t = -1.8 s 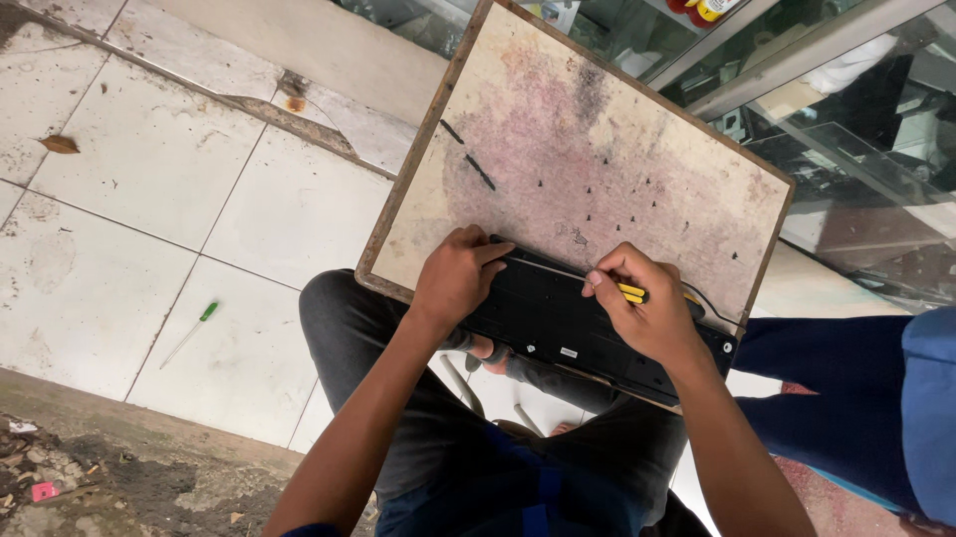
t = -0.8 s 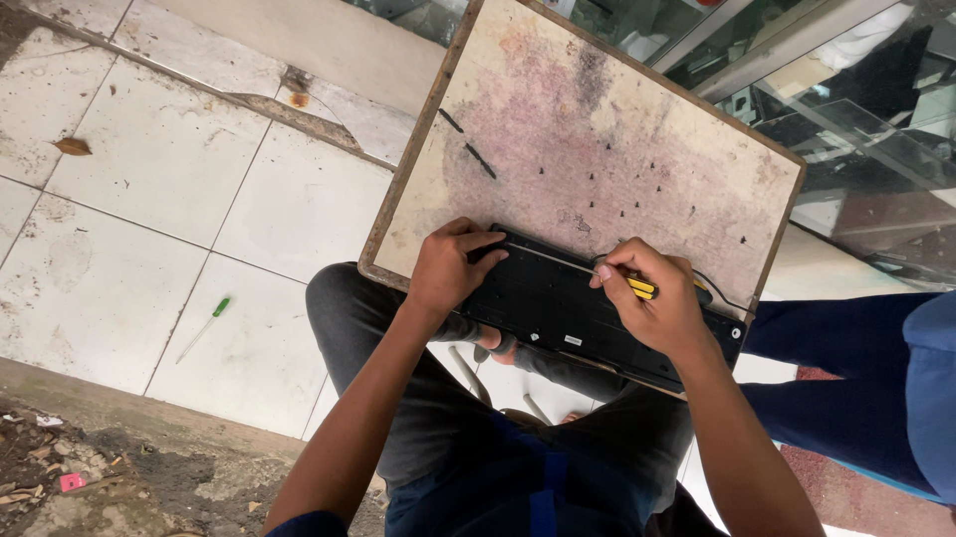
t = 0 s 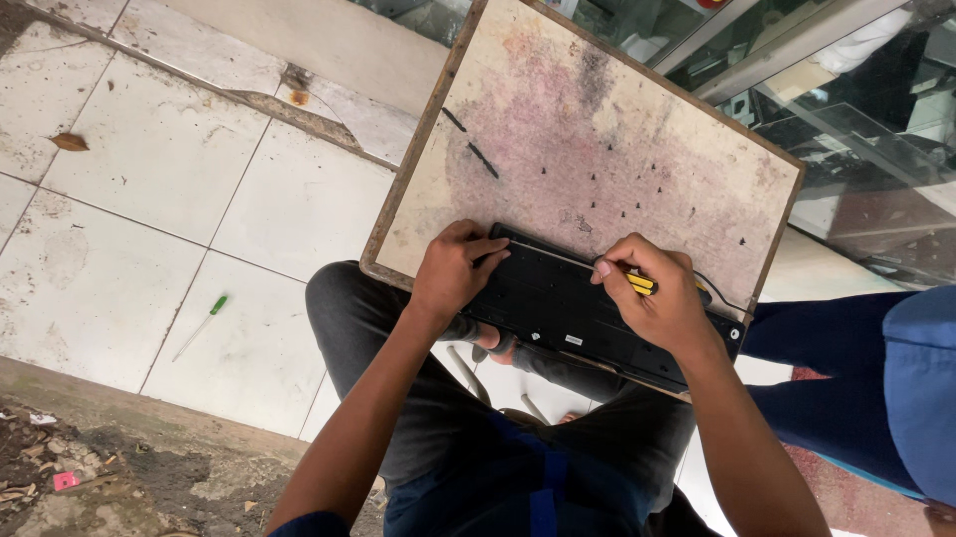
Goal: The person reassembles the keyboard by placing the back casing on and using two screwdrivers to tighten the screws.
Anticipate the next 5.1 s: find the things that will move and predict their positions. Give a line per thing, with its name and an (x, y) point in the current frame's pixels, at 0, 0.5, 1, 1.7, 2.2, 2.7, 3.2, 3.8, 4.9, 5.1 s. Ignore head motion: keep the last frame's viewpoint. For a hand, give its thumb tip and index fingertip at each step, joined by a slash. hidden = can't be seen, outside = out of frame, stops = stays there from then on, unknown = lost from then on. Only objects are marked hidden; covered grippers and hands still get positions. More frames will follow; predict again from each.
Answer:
long yellow-and-black screwdriver: (605, 270) (605, 273) (586, 248) (565, 219) (551, 231) (555, 224) (559, 225) hidden hidden hidden
black keyboard: (592, 313) (592, 313) (592, 313) (592, 313) (592, 313) (592, 313) (592, 313) (592, 313) (616, 325) (622, 322)
left hand: (504, 253)/(510, 243) (503, 251)/(504, 245) (502, 253)/(500, 237) (547, 235)/(547, 236) (542, 241)/(555, 230) (547, 237)/(558, 226) (545, 237)/(564, 227) (535, 239)/(541, 249) (508, 201)/(521, 236) (530, 221)/(546, 254)
right hand: (602, 260)/(605, 278) (600, 261)/(603, 278) (578, 233)/(591, 257) (564, 228)/(569, 180) (557, 239)/(548, 223) (557, 219)/(566, 234) (559, 235)/(571, 240) (552, 238)/(566, 254) (537, 150)/(535, 228) (625, 150)/(573, 208)

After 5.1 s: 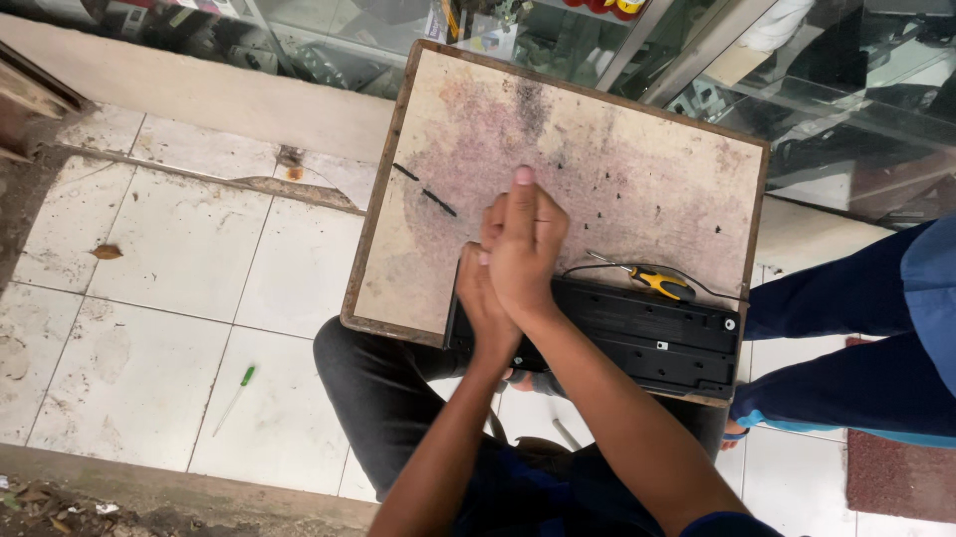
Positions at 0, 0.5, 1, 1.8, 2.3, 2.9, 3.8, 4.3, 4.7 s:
long yellow-and-black screwdriver: hidden (496, 252) (493, 246) (487, 236) (510, 219) (514, 235) (600, 231) (638, 292) (635, 294)
left hand: (476, 250)/(502, 278) (485, 251)/(492, 287) (473, 221)/(488, 269) (486, 257)/(486, 231) (498, 244)/(510, 228) (498, 290)/(499, 232) (487, 267)/(474, 227) (491, 189)/(477, 181) (490, 198)/(481, 180)
right hand: (524, 173)/(492, 234) (466, 235)/(483, 269) (518, 246)/(505, 255) (485, 236)/(509, 242) (500, 225)/(515, 229) (517, 240)/(525, 241) (598, 234)/(590, 243) (661, 308)/(650, 297) (656, 309)/(647, 297)

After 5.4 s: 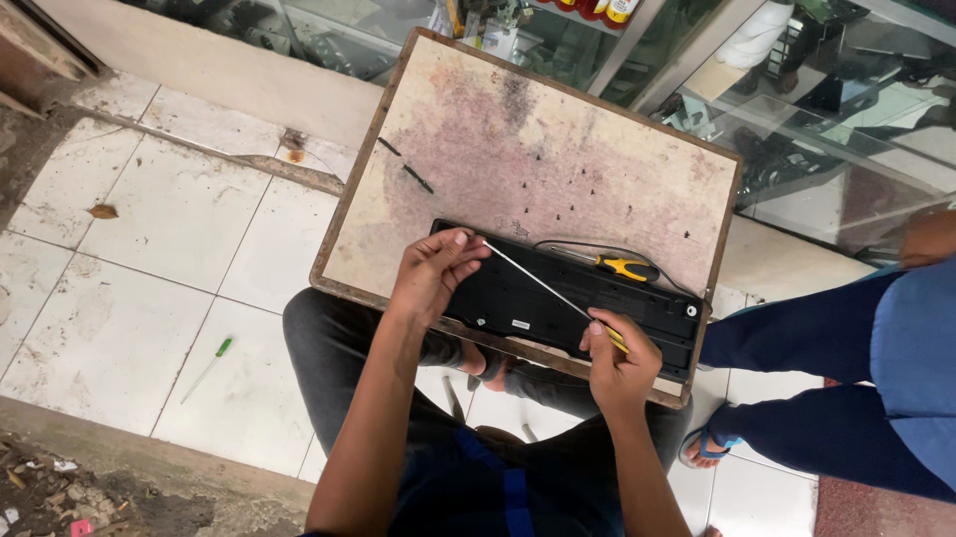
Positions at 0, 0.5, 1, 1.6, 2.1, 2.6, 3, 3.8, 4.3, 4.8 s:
long yellow-and-black screwdriver: (571, 306) (572, 312) (552, 322) (592, 289) (578, 250) (557, 242) stops
small black screw: (482, 242) (484, 250) (462, 260) (497, 241) (486, 238) (477, 245) stops
left hand: (465, 235)/(472, 233) (478, 250)/(488, 247) (462, 259)/(471, 256) (491, 241)/(498, 242) (471, 262)/(474, 242) (472, 259)/(476, 242) (474, 262)/(480, 250) stops
right hand: (597, 321)/(590, 310) (600, 332)/(593, 321) (579, 344)/(571, 327) (618, 303)/(616, 292) (602, 256)/(598, 248) (574, 246)/(570, 239) (572, 245)/(570, 233) stops

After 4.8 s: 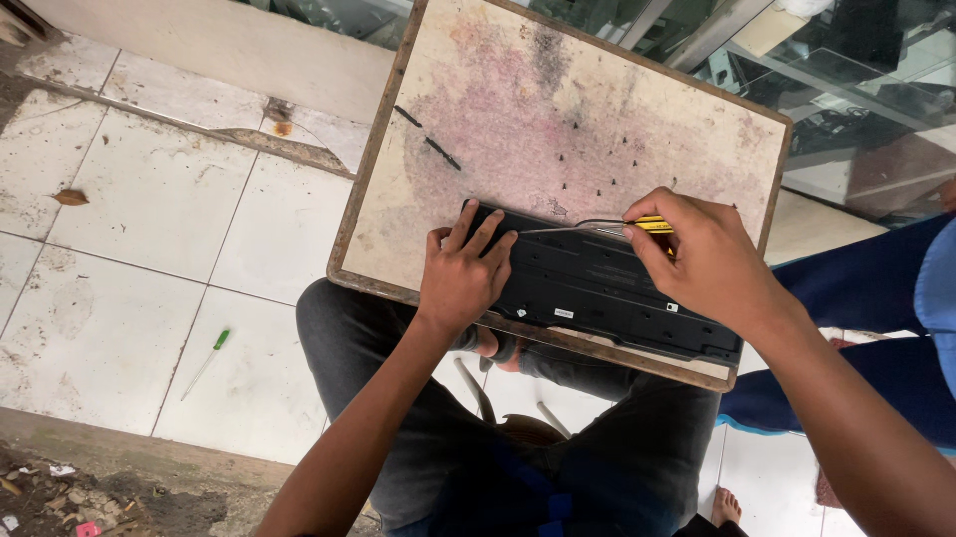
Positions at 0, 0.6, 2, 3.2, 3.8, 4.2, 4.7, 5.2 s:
long yellow-and-black screwdriver: (614, 225) (612, 222) (610, 222) (614, 222) (581, 210) (559, 188) (564, 196) hidden
left hand: (506, 249)/(514, 236) (506, 250)/(515, 237) (504, 252)/(516, 237) (505, 253)/(517, 239) (527, 241)/(529, 210) (544, 211)/(553, 206) (556, 214)/(565, 202) (546, 205)/(548, 220)
right hand: (633, 231)/(626, 220) (629, 226)/(624, 217) (625, 224)/(626, 221) (627, 225)/(631, 222) (585, 209)/(599, 221) (558, 198)/(562, 173) (568, 201)/(578, 195) (558, 198)/(568, 204)

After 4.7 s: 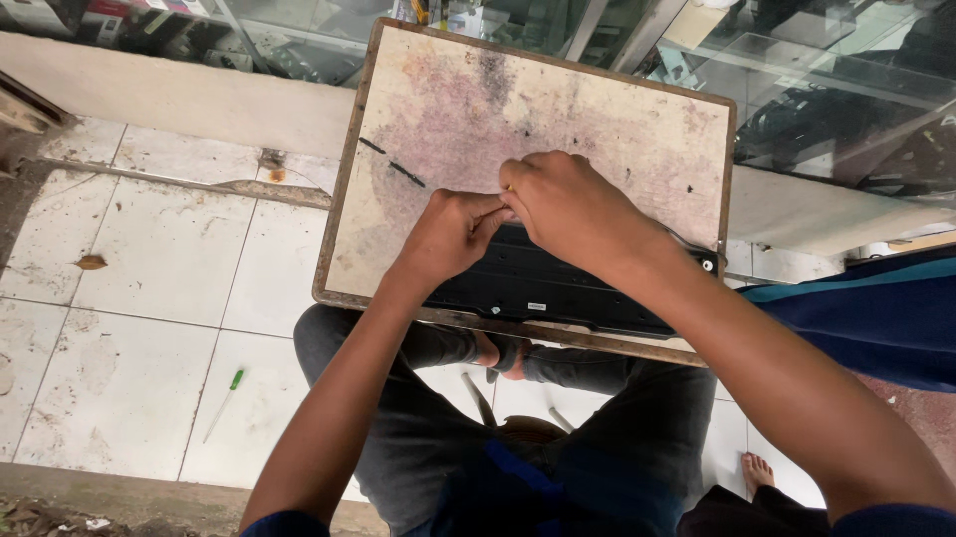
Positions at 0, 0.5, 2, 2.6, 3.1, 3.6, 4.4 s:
long yellow-and-black screwdriver: (508, 194) hidden (505, 210) (701, 289) (689, 270) (624, 273) (630, 273)
left hand: (508, 212)/(515, 200) (499, 206)/(502, 219) (497, 216)/(509, 206) (512, 170)/(501, 164) (515, 168)/(507, 157) (499, 228)/(494, 221) (502, 246)/(500, 237)
right hand: (505, 197)/(515, 191) (499, 196)/(511, 200) (503, 213)/(518, 208) (738, 299)/(735, 295) (728, 280)/(727, 274) (662, 284)/(657, 280) (664, 290)/(664, 285)

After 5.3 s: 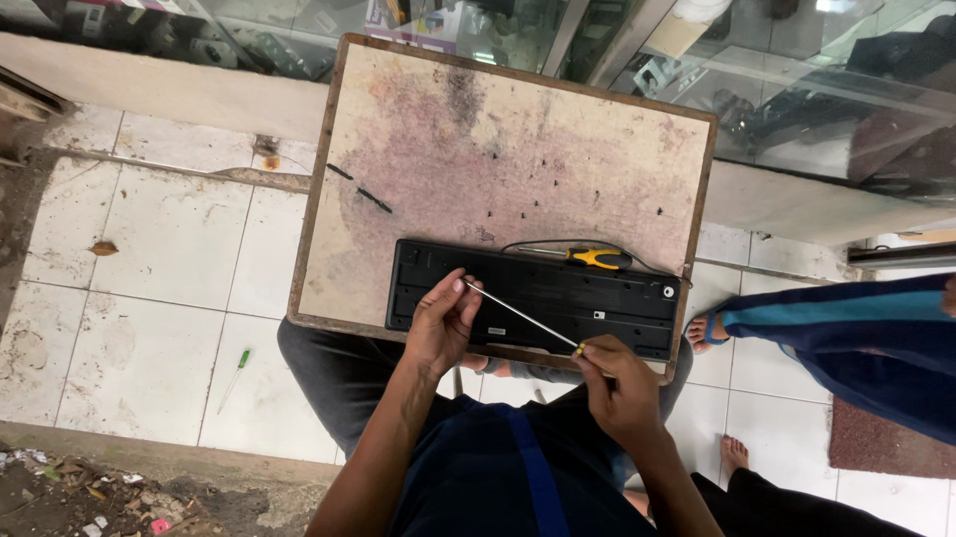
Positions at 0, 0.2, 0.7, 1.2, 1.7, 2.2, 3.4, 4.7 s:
long yellow-and-black screwdriver: (559, 336) (552, 341) (554, 309) (556, 303) (570, 306) (584, 310) (576, 338) (536, 289)
small black screw: (465, 280) (463, 286) hidden hidden hidden hidden (473, 290) (455, 263)
left hand: (461, 285)/(463, 274) (457, 285)/(467, 284) (481, 295)/(484, 286) (466, 281)/(461, 275) (452, 271)/(458, 278) (459, 275)/(455, 275) (468, 287)/(473, 278) (444, 274)/(458, 262)
right hand: (585, 359)/(590, 353) (575, 367)/(581, 359) (578, 323)/(581, 321) (571, 314)/(575, 312) (594, 320)/(599, 318) (609, 331)/(613, 327) (602, 362)/(607, 349) (557, 297)/(560, 293)

